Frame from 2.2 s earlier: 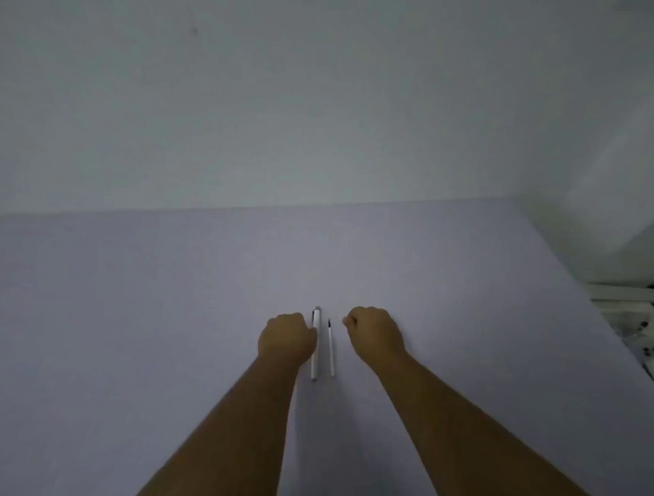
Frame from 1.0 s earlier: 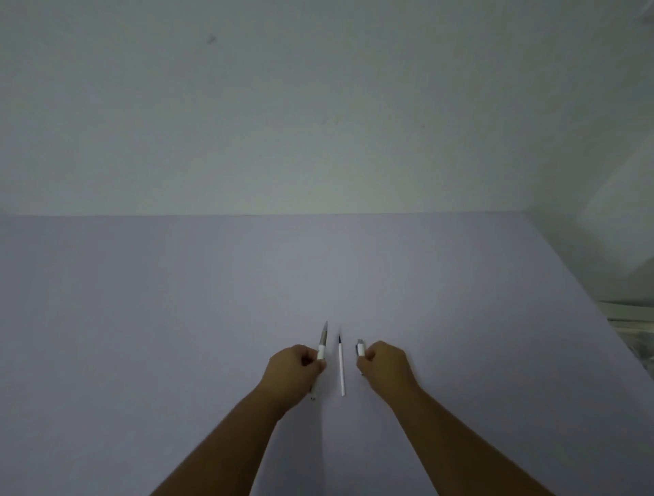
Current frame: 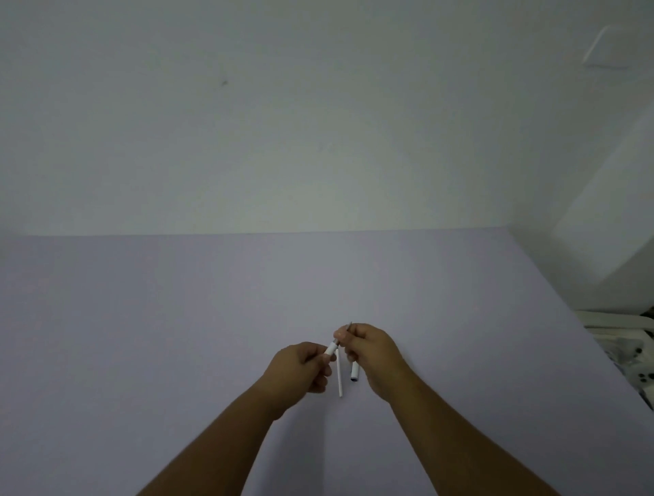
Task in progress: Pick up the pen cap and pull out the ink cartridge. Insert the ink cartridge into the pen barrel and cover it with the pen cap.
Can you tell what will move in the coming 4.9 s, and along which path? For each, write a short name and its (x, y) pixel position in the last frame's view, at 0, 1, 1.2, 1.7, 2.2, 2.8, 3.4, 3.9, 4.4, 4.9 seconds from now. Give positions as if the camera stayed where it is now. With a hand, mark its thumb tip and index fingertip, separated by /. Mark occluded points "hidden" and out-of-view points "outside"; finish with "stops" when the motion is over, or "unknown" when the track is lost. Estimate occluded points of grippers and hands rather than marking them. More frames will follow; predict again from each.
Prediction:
white pen barrel: (328, 353) (325, 353) (326, 351) (326, 345) (325, 343) (324, 344) (314, 357) (317, 366) (333, 360) (322, 363)
silver pen tip section: (343, 332) (345, 335) (341, 336) (343, 329) (344, 323) (349, 312) (367, 359) (367, 369) (361, 368) (361, 368)
clear ink cartridge with dark ink and yellow band: hidden hidden hidden hidden hidden (337, 329) (326, 333) (328, 343) (348, 330) (382, 368)
left hand: (323, 353)/(334, 358) (320, 350)/(326, 354) (321, 348)/(327, 352) (320, 342)/(327, 348) (320, 340)/(327, 344) (318, 344)/(329, 345) (313, 357)/(327, 345) (316, 365)/(329, 354) (332, 362)/(344, 349) (321, 367)/(328, 361)
right hand: (337, 331)/(332, 340) (339, 338)/(335, 329) (337, 332)/(338, 335) (337, 322)/(336, 326) (339, 329)/(333, 318) (348, 310)/(341, 304) (370, 362)/(367, 361) (368, 367)/(373, 365) (350, 318)/(347, 321) (375, 361)/(383, 368)

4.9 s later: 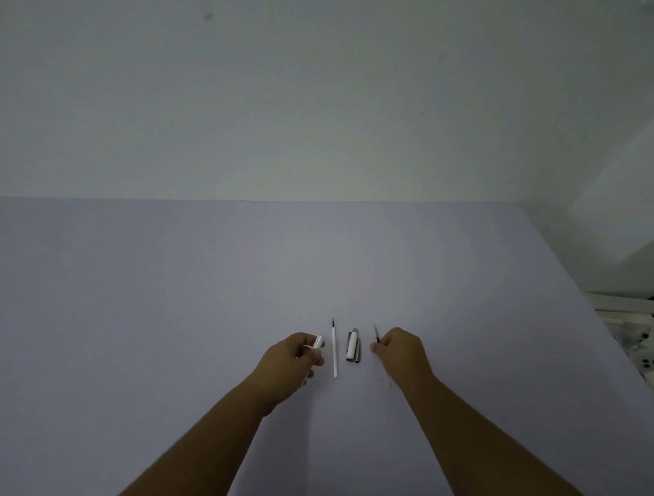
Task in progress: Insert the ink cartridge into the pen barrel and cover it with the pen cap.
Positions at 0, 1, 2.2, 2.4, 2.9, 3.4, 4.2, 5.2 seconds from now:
white pen barrel: (317, 346) (292, 350) (333, 341) (327, 342) (321, 341) (323, 341) (324, 339) (329, 337)
silver pen tip section: (359, 349) (359, 349) (359, 349) (359, 349) (366, 332) (352, 300) (342, 317) (347, 317)
white ink cartridge: (334, 349) (322, 345) (345, 326) (337, 325) (330, 323) (335, 325) hidden hidden
left hand: (316, 349)/(324, 342) (294, 354)/(295, 348) (337, 342)/(339, 337) (331, 342)/(333, 339) (327, 341)/(329, 327) (329, 340)/(333, 324) (329, 339)/(330, 337) (332, 338)/(332, 334)
right hand: (373, 342)/(381, 349) (335, 347)/(336, 343) (358, 311)/(353, 315) (367, 334)/(363, 341) (364, 335)/(367, 327) (351, 297)/(350, 291) (325, 308)/(342, 324) (334, 309)/(339, 319)

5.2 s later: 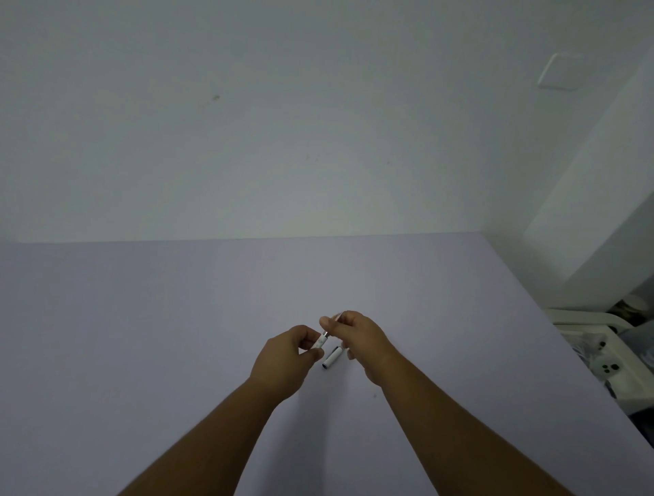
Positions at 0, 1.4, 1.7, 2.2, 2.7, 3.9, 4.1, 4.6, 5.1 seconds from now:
white pen barrel: (318, 345) (323, 342) (323, 341) (325, 342) (323, 341) (289, 364) (288, 366) (296, 362) (302, 366)
white pen cap: (333, 357) (333, 357) (333, 357) (333, 357) (333, 357) (331, 358) (322, 330) (314, 312) (316, 321)
silver pen tip section: (332, 324) (338, 323) (339, 323) (341, 325) (338, 322) (294, 326) (295, 328) (306, 333) hidden
left hand: (321, 345)/(321, 342) (326, 342)/(325, 339) (327, 341)/(326, 339) (328, 344)/(326, 341) (326, 342)/(323, 337) (299, 355)/(298, 349) (299, 358)/(299, 352) (309, 356)/(308, 351) (314, 353)/(313, 347)
right hand: (321, 319)/(326, 328) (326, 318)/(331, 329) (327, 318)/(333, 329) (329, 321)/(334, 330) (330, 322)/(327, 321) (333, 348)/(343, 345) (321, 323)/(319, 330) (308, 306)/(309, 309) (310, 315)/(312, 320)

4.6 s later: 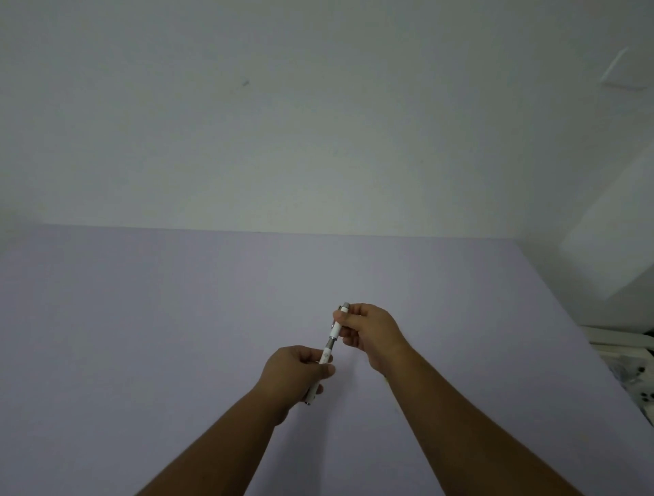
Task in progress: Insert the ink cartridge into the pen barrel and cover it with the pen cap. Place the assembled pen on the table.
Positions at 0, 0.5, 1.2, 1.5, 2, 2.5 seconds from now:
white pen barrel: (319, 372) (325, 377) (337, 376) (341, 384) stops
white pen cap: (339, 320) (342, 330) (344, 333) (342, 347) stops
clear ink cartridge with dark ink and yellow band: (389, 382) (389, 382) (389, 382) (386, 373) (373, 367) (366, 365)
left hand: (332, 367)/(331, 360) (338, 365)/(337, 357) (347, 365)/(345, 360) (352, 374)/(341, 368) stops
right hand: (334, 313)/(333, 315) (336, 324)/(338, 328) (392, 340)/(384, 345) (388, 377)/(390, 375) (377, 373)/(373, 371) (368, 373)/(366, 372)

